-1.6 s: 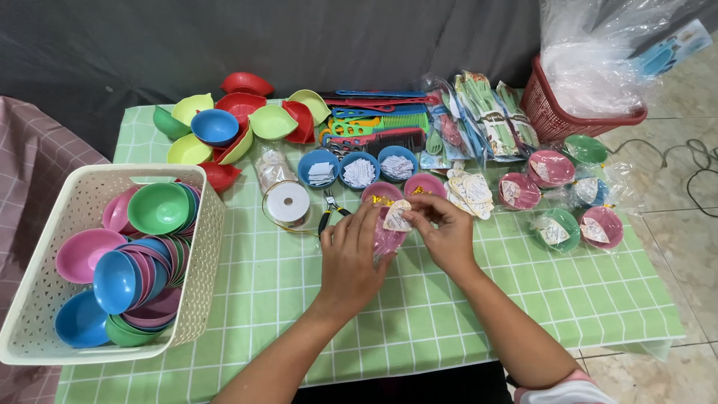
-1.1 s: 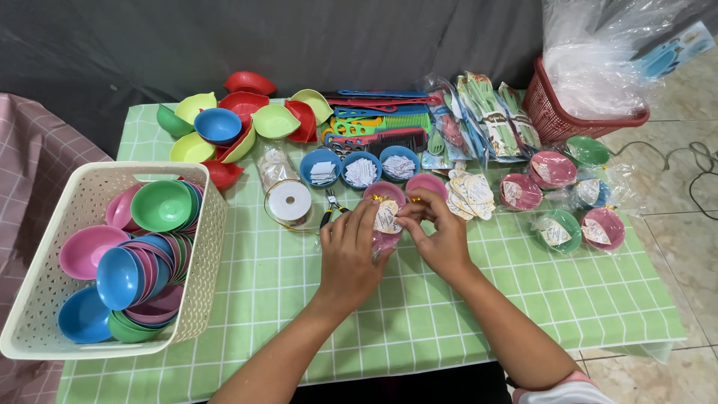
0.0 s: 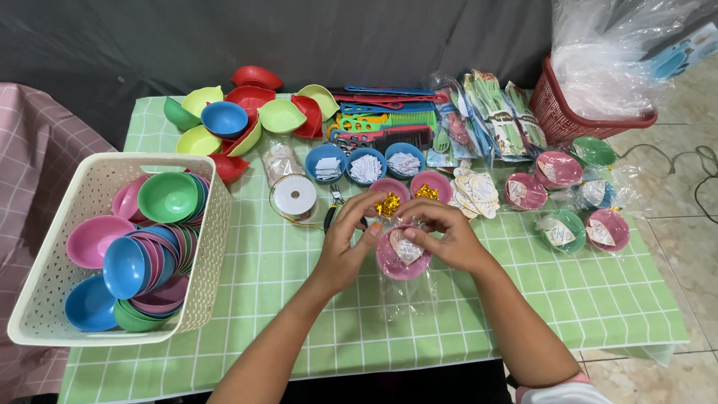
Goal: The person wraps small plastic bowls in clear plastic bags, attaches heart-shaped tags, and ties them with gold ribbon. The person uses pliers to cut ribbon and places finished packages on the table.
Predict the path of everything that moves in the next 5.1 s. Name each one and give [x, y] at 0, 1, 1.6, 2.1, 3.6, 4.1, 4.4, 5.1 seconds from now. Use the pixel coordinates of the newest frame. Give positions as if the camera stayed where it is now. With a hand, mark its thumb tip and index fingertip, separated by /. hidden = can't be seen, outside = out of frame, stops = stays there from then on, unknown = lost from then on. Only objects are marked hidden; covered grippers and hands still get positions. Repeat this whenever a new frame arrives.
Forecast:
pink bowl in clear bag with heart tag: [403, 254] [388, 264] [390, 233] [389, 233] [391, 260] [406, 268] [422, 271] [453, 244]
left hand: [380, 222]/[386, 193] [379, 221]/[381, 216] [408, 259]/[377, 201] [402, 253]/[380, 199] [386, 230]/[379, 228] [392, 229]/[378, 218] [367, 213]/[368, 213] [294, 244]/[320, 215]
right hand: [400, 230]/[396, 222] [393, 241]/[402, 232] [420, 205]/[428, 211] [413, 214]/[423, 220] [404, 229]/[410, 190] [408, 253]/[400, 211] [419, 258]/[411, 227] [480, 192]/[481, 175]

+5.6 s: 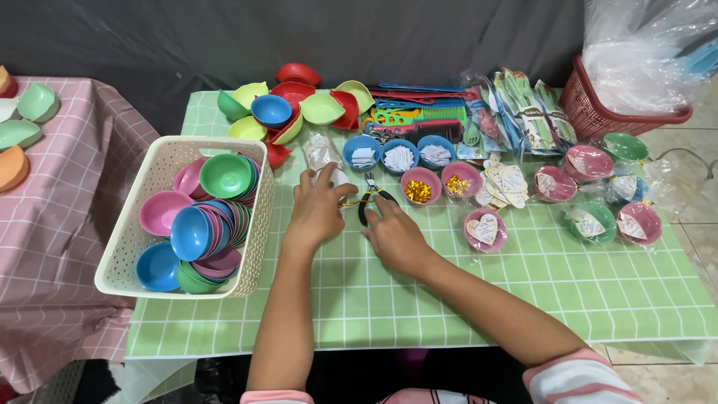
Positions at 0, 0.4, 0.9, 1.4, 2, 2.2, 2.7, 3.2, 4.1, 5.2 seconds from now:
black and yellow pliers: [374, 194] [372, 191] [376, 208] [387, 217] [405, 194] [410, 191] [407, 201] [393, 219] [397, 219] [382, 217]
short piece of gold ribbon: hidden hidden hidden [365, 194] [380, 199] [382, 197] [373, 181] stops
left hand: [333, 214]/[355, 195] [345, 221]/[345, 199] [338, 212]/[343, 207] [361, 199]/[360, 197] [371, 206]/[374, 202] [371, 204]/[375, 200] [362, 191]/[367, 185] [356, 191]/[369, 178] [355, 190]/[364, 183] [354, 191]/[363, 183]
right hand: [366, 228]/[367, 212] [353, 224]/[365, 202] [369, 240]/[382, 227] [388, 229]/[381, 216] [387, 195]/[391, 195] [392, 192]/[397, 193] [391, 201]/[394, 202] [386, 223]/[379, 208] [376, 226]/[371, 218] [381, 230]/[369, 213]

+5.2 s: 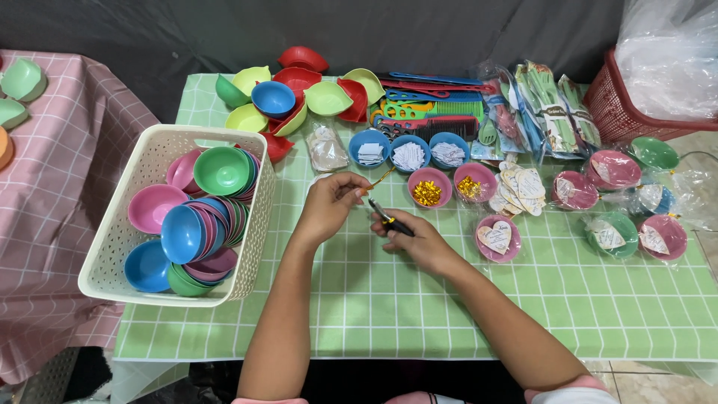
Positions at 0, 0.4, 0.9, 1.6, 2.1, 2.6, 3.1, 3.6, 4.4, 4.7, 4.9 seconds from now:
black and yellow pliers: [388, 221] [397, 210] [397, 213] [395, 210] [395, 209] [395, 210] [390, 207] [388, 210] [389, 204] [392, 201] [404, 193]
short piece of gold ribbon: [380, 180] [382, 181] [384, 179] [385, 179] [387, 181] [388, 183] [388, 184] [387, 184] [391, 188] [395, 185] [409, 177]
left hand: [359, 192]/[370, 184] [362, 193]/[372, 186] [362, 193]/[372, 186] [364, 194]/[372, 188] [364, 195]/[372, 188] [365, 195]/[373, 189] [365, 195]/[372, 191] [367, 197]/[372, 196] [372, 197]/[376, 191] [366, 187]/[367, 180] [369, 210]/[374, 190]
right hand: [387, 235]/[375, 215] [388, 226]/[387, 202] [397, 225]/[399, 214] [384, 213]/[379, 201] [383, 213]/[381, 206] [383, 212]/[384, 221] [389, 207]/[390, 215] [394, 204]/[387, 228] [391, 203]/[388, 218] [399, 199]/[392, 221] [412, 193]/[402, 214]

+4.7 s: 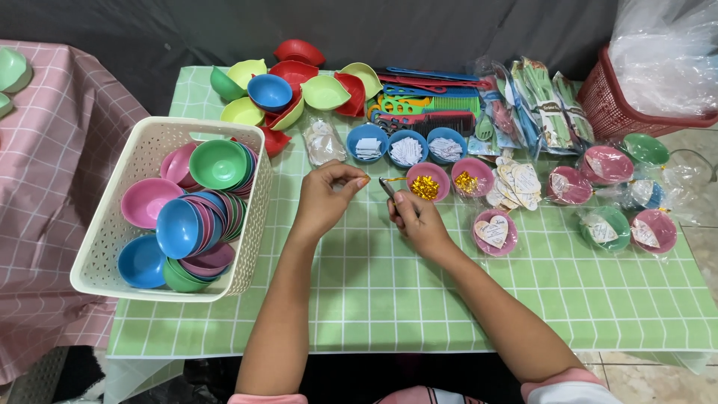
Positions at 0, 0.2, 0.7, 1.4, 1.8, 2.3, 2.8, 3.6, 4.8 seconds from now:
pink bowl in clear bag with heart tag: [495, 233] [495, 233] [495, 233] [495, 233] [495, 233] [495, 233] [495, 233] [495, 233] [433, 220]
black and yellow pliers: [392, 195] [403, 187] [399, 198] [389, 217] [374, 217] [375, 210] [378, 202] [385, 187] [385, 187]
white spool of gold ribbon: [333, 184] [333, 184] [332, 178] [318, 179] stops
short piece of gold ribbon: [394, 180] [408, 172] [396, 183] [375, 182] [359, 168] [363, 174] [391, 181] [524, 210] [469, 191]
left hand: [366, 181]/[366, 174] [369, 204]/[374, 183] [334, 198]/[338, 162] [374, 185]/[374, 185] [359, 172]/[357, 164] [364, 181]/[371, 162] [389, 186]/[389, 175] [433, 236]/[434, 221] [448, 201]/[447, 188]
right hand: [398, 193]/[391, 216] [411, 187]/[401, 209] [400, 199]/[397, 216] [378, 219]/[380, 220] [365, 234]/[380, 192] [371, 245]/[365, 207] [375, 220]/[374, 207] [531, 201]/[530, 201] [467, 184]/[465, 183]

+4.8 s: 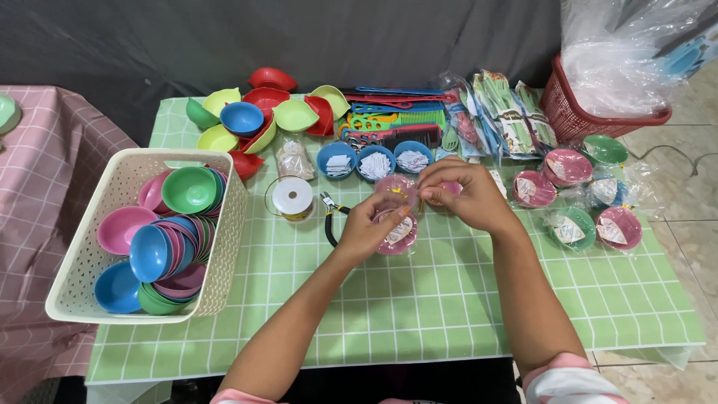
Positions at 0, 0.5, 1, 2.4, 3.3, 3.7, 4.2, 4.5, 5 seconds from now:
pink bowl in clear bag with heart tag: [395, 230] [382, 212] [374, 228] [392, 215] [385, 214] [387, 214] [394, 213] [387, 215] [394, 218]
short piece of gold ribbon: [422, 200] [404, 213] [380, 230] [394, 200] [393, 209] [396, 209] [399, 208] [394, 213] [397, 214]
left hand: [407, 211]/[406, 198] [389, 198]/[393, 188] [373, 188]/[372, 189] [394, 202]/[391, 190] [388, 199]/[380, 196] [387, 199]/[383, 196] [391, 200]/[393, 192] [382, 196]/[387, 190] [394, 202]/[394, 194]
right hand: [419, 193]/[418, 192] [398, 207]/[397, 203] [379, 226]/[377, 225] [394, 193]/[393, 192] [390, 195]/[387, 188] [394, 194]/[387, 190] [401, 191]/[397, 190] [393, 197]/[385, 196] [397, 199]/[392, 198]

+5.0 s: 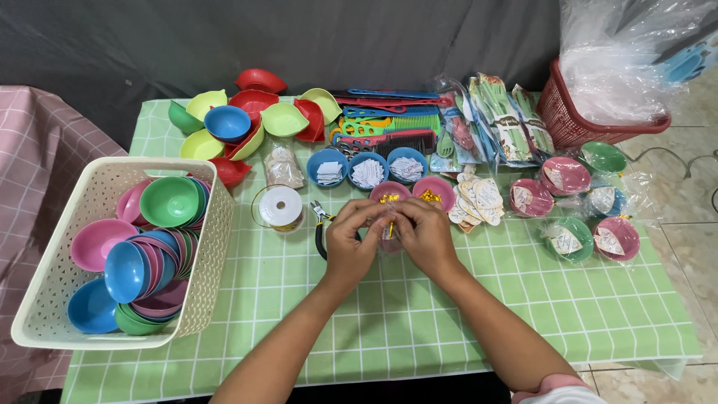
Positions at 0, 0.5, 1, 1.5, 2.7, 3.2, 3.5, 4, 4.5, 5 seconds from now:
pink bowl in clear bag with heart tag: [388, 232] [385, 234] [387, 231] [377, 228] [374, 226] [378, 226] [380, 222] [388, 225] [389, 228] [387, 230]
left hand: [387, 216]/[388, 209] [386, 216]/[371, 199] [385, 218]/[388, 207] [375, 213]/[369, 206] [379, 225]/[373, 219] [385, 223]/[377, 218] [383, 222]/[373, 214] [386, 222]/[368, 212] [389, 224]/[370, 212] [385, 220]/[374, 217]

